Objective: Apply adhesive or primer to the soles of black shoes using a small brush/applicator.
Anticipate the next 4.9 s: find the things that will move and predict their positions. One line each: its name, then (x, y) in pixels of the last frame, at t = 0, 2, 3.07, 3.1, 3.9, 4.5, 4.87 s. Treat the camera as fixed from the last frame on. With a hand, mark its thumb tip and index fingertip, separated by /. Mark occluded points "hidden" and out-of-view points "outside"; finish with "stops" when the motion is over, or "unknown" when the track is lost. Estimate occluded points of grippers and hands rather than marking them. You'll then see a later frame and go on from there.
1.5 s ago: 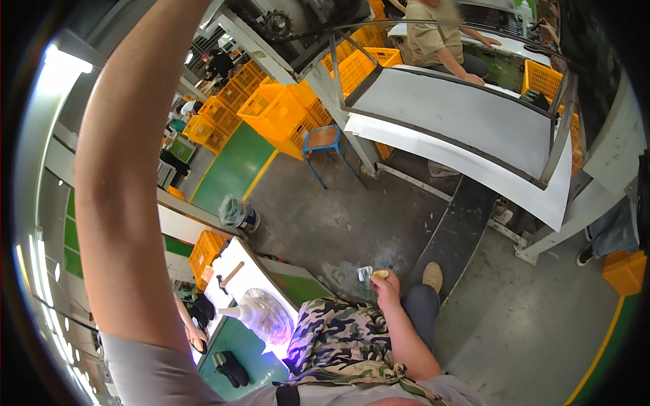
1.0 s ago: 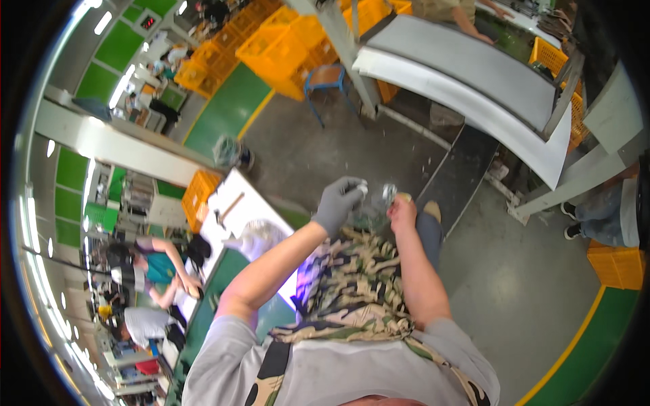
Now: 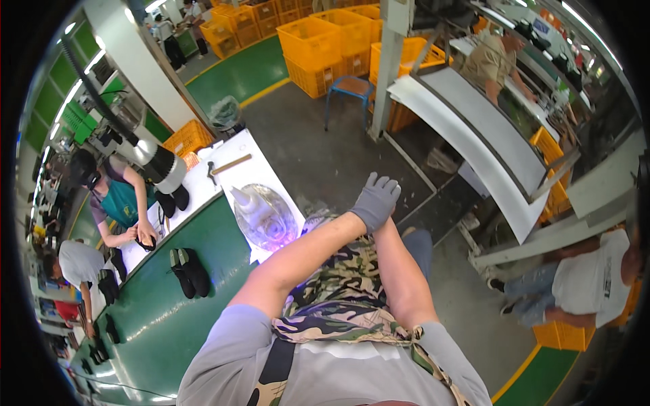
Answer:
small adhesive brush: hidden (389, 191) (402, 204) stops
left hand: (389, 202)/(395, 190) (378, 212)/(379, 206) (289, 266)/(290, 275) stops
right hand: (381, 186)/(384, 185) (394, 190)/(394, 191) (413, 206)/(410, 206) stops

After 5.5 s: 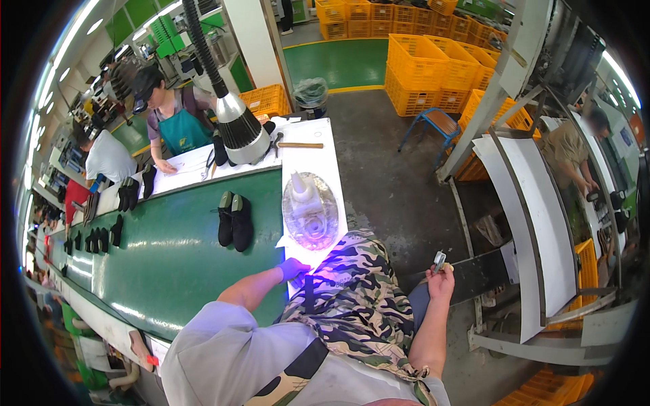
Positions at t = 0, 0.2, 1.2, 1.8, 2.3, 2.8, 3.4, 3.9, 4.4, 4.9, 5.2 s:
small adhesive brush: (440, 263) (439, 261) (445, 263) (428, 238) (354, 209) (324, 221) (322, 226) (335, 225) (326, 200) (327, 197) (318, 204)
black shoe on a green last: (225, 220) (225, 220) (217, 214) (225, 220) (230, 258) (241, 263) (254, 258) (264, 251) (278, 238) (293, 237) (290, 230)
black shoe on a green last: (242, 223) (242, 223) (234, 220) (242, 225) (217, 259) (232, 262) stops
left hand: (311, 268)/(307, 275) (311, 267)/(306, 275) (245, 223)/(232, 217) (251, 222)/(243, 213) (210, 282)/(217, 281) (236, 270)/(222, 254) (255, 264)/(247, 263) (251, 247)/(261, 243) (276, 234)/(271, 215) (289, 227)/(287, 208) (286, 221)/(286, 203)
right hand: (448, 264)/(444, 263) (447, 263)/(444, 263) (453, 263)/(449, 262) (439, 236)/(437, 236) (354, 209)/(357, 208) (326, 222)/(328, 220) (323, 229)/(326, 227) (336, 222)/(344, 220) (326, 198)/(332, 194) (327, 195)/(333, 189) (319, 204)/(325, 198)

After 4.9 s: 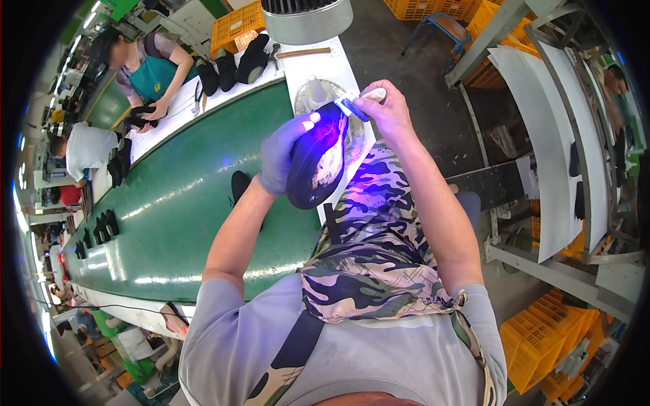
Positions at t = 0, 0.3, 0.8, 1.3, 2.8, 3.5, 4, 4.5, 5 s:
small adhesive brush: (357, 104) (350, 113) (347, 100) (349, 95) (419, 164) (459, 168) (455, 166) (451, 168) (459, 170)
black shoe on a green last: (319, 155) (317, 148) (322, 138) (324, 164) (347, 146) (443, 113) hidden (601, 93) hidden
left hand: (314, 144)/(307, 122) (311, 139)/(309, 116) (321, 161)/(315, 127) (317, 185)/(331, 157) (332, 136)/(343, 131) (446, 133)/(446, 106) unknown
right hand: (357, 101)/(364, 94) (352, 113)/(358, 105) (347, 100)/(351, 89) (350, 93)/(356, 82) (420, 166)/(427, 161) (464, 169)/(461, 169) (459, 167)/(457, 170) (453, 168)/(454, 172) (467, 170)/(463, 171)

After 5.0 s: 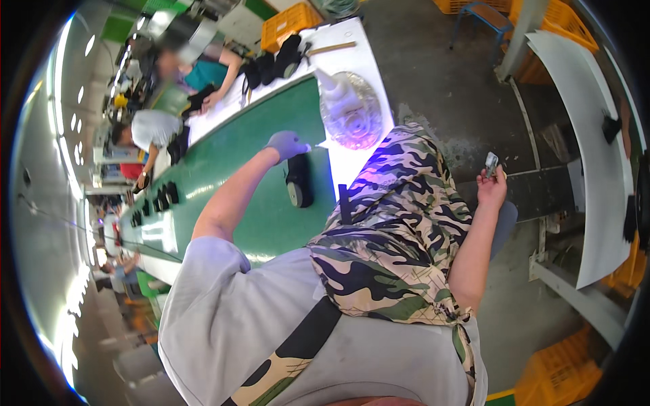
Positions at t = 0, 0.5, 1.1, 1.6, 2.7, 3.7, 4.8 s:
small adhesive brush: (492, 165) (493, 154) (394, 93) (389, 89) (383, 98) (389, 104) (400, 159)
black shoe on a green last: (299, 178) (304, 178) (306, 125) (334, 148) (360, 133) (356, 156) (357, 135)
left hand: (310, 148)/(301, 138) (307, 177)/(303, 178) (324, 143)/(314, 118) (336, 143)/(334, 116) (351, 150)/(359, 127) (338, 169)/(365, 156) (344, 133)/(363, 123)
right hand: (500, 166)/(495, 167) (503, 151)/(498, 153) (391, 95)/(401, 91) (388, 90)/(400, 86) (382, 99)/(392, 93) (390, 105)/(402, 101) (403, 164)/(417, 153)

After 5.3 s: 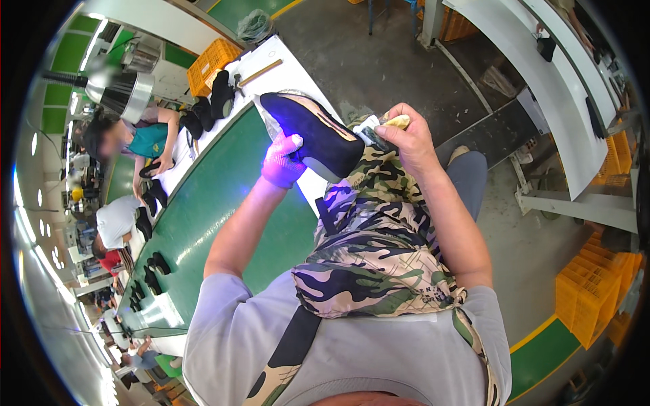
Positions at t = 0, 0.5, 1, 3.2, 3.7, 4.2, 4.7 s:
small adhesive brush: (379, 129) (406, 122) (440, 132) (337, 114) (318, 132) (319, 134) (338, 119)
black shoe on a green last: (314, 135) (336, 101) hidden hidden hidden hidden hidden
left hand: (298, 140)/(311, 115) (350, 127)/(342, 101) unknown
right hand: (380, 129)/(388, 122) (404, 127)/(415, 123) (446, 130)/(446, 133) (343, 115)/(343, 109) (321, 132)/(320, 128) (322, 131)/(322, 128) (338, 116)/(342, 113)

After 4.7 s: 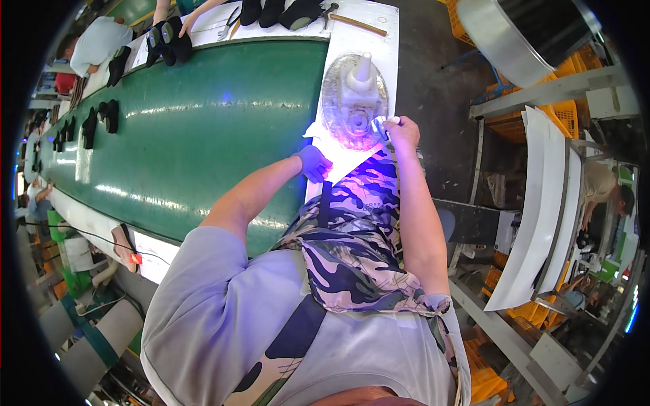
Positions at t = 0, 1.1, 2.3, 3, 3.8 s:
small adhesive brush: (384, 126) (464, 202) (465, 193) (464, 199) (466, 202)
left hand: (332, 165)/(329, 170) (342, 140)/(342, 149) (333, 168)/(328, 176) stops
right hand: (386, 123)/(391, 124) (470, 209)/(467, 206) (470, 200)/(467, 197) (470, 206)/(466, 203) (471, 209)/(467, 206)

